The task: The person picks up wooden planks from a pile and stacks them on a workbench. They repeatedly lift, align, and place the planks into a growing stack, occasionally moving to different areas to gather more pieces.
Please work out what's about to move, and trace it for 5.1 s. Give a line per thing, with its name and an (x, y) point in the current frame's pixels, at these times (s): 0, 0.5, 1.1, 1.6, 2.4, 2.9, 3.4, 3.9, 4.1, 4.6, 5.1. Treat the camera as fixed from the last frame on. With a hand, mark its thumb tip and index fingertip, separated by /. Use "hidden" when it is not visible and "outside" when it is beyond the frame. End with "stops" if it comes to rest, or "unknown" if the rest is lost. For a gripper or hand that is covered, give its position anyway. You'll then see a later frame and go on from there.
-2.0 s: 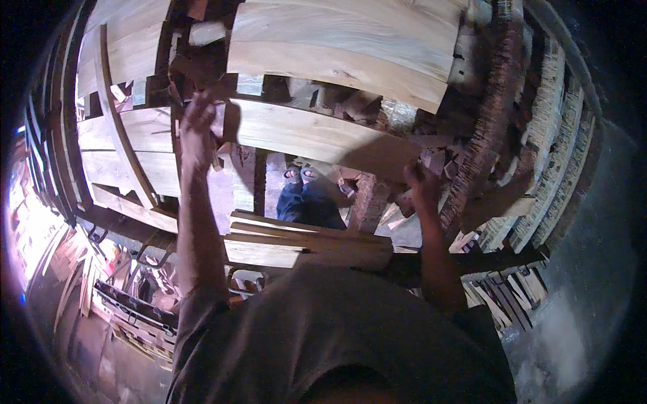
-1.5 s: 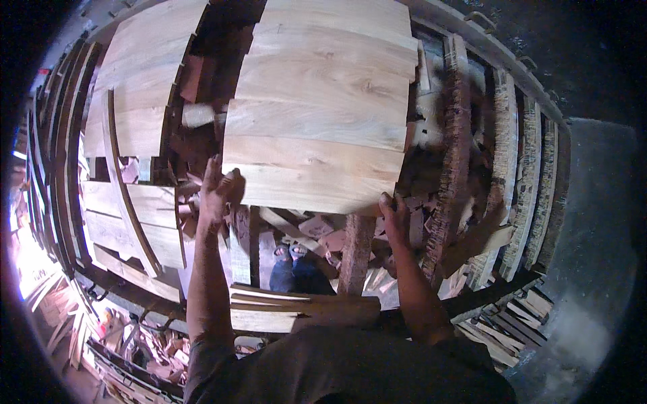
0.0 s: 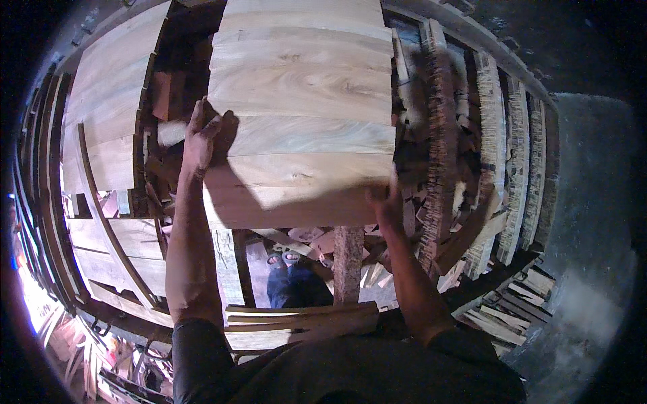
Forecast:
wide cream plank: (298, 207) (296, 209) (281, 242) (281, 242) (281, 242) (281, 242) hidden hidden hidden hidden hidden
left hand: (218, 118)/(208, 100) (303, 209)/(287, 181) (315, 333)/(304, 307) (300, 384)/(286, 371) outside/(260, 401) outside outside outside outside outside outside
right hand: (365, 192)/(388, 164) (321, 212)/(335, 179) (345, 278)/(347, 258) (314, 311)/(305, 287) (331, 308)/(319, 286) (291, 330)/(279, 315) (230, 356)/(225, 347) outside outside outside outside

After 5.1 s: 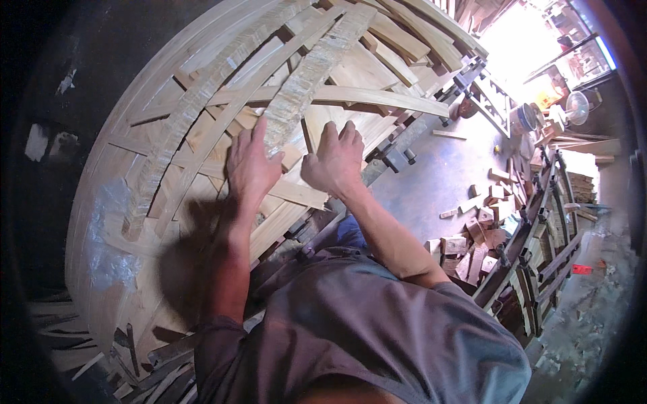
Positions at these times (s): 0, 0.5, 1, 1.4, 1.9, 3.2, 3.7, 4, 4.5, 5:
long tape-wrapped wooden batten: (293, 99) (241, 114) (237, 109) (206, 183) stops
blue-grey streaked plank: (321, 116) (341, 119) (369, 150) (396, 203) (402, 194) (270, 143) stops
long thin pale wooden strip: (354, 96) (354, 96) (354, 96) (354, 96) (354, 96) (376, 165) (401, 184) stops
wide pinkish plank: (359, 73) (359, 73) (359, 73) (359, 73) (359, 73) (359, 73) (353, 35) (317, 18) (260, 38) (285, 109)
left hand: (278, 157)/(258, 120) (241, 153)/(222, 121) (242, 135)/(221, 110) (378, 211)/(366, 187) (380, 194)/(402, 151) (376, 118)/(373, 94) (332, 82)/(336, 48) (284, 51)/(249, 17) (211, 81)/(206, 78) (292, 177)/(277, 173)
right hand: (314, 156)/(333, 129) (376, 148)/(386, 131) (415, 194)/(413, 194) (450, 260)/(450, 254) (460, 267)/(478, 243) (412, 191)/(402, 182) (428, 172)/(419, 168) (433, 160)/(420, 158) (433, 162)/(425, 159) (420, 148)/(415, 147)

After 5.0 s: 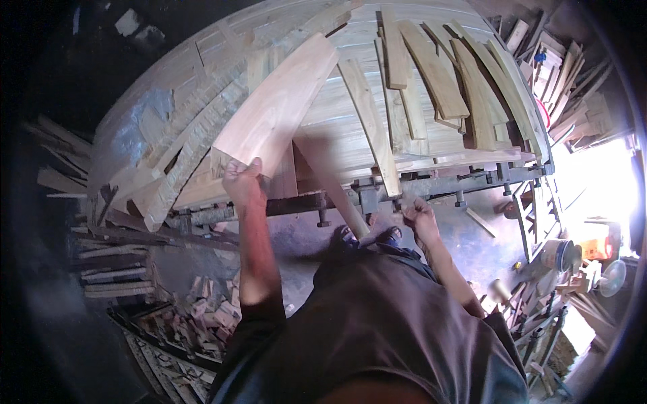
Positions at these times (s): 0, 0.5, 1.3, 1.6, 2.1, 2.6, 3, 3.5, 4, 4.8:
wide pinkish plank: (278, 104) (293, 117) (315, 135) (322, 141) (324, 138) (327, 139) (325, 143) (327, 141) (318, 145) (328, 135)
narrow pale plank: (370, 123) (360, 125) (359, 132) (362, 138) (361, 132) (368, 135) stops
narrow yellowish plank with bark edge: (409, 101) (409, 101) (409, 101) (409, 101) (409, 101) (421, 93) (439, 151) (433, 147) (419, 156) (394, 112)
left hand: (257, 159)/(248, 149) (272, 168)/(257, 158) (312, 194)/(301, 181) (321, 200)/(317, 191) (319, 203)/(318, 201) (323, 205)/(325, 203) (325, 207)/(324, 203) (295, 209)/(321, 194) (284, 196)/(309, 185) (310, 196)/(318, 184)
right hand: (403, 208)/(399, 204) (371, 203)/(370, 182) (377, 205)/(379, 175) (384, 199)/(379, 182) (386, 188)/(384, 169) (421, 124)/(434, 96) (449, 216)/(466, 181) (477, 216)/(452, 205) (464, 210)/(440, 202) (436, 113)/(444, 89)

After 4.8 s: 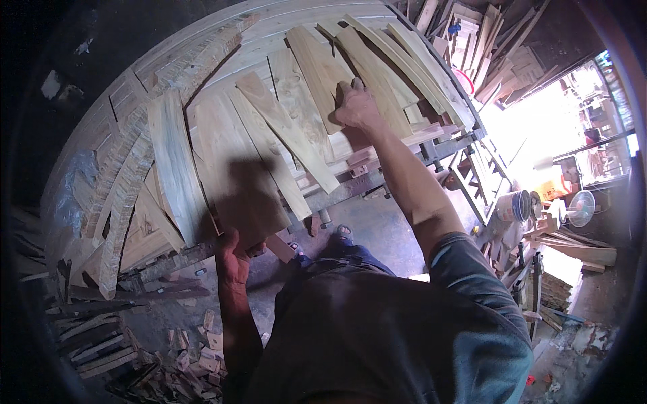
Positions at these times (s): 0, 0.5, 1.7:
wide pinkish plank: (235, 167) (234, 168) (209, 172)
brown grained plank: (372, 81) (344, 109) (303, 110)
medium tan plank: (318, 76) (318, 76) (341, 92)
left hand: (232, 231)/(238, 217) (229, 223)/(226, 205) (219, 236)/(208, 214)
right hand: (339, 113)/(344, 87) (379, 140)/(349, 127) (357, 150)/(355, 133)

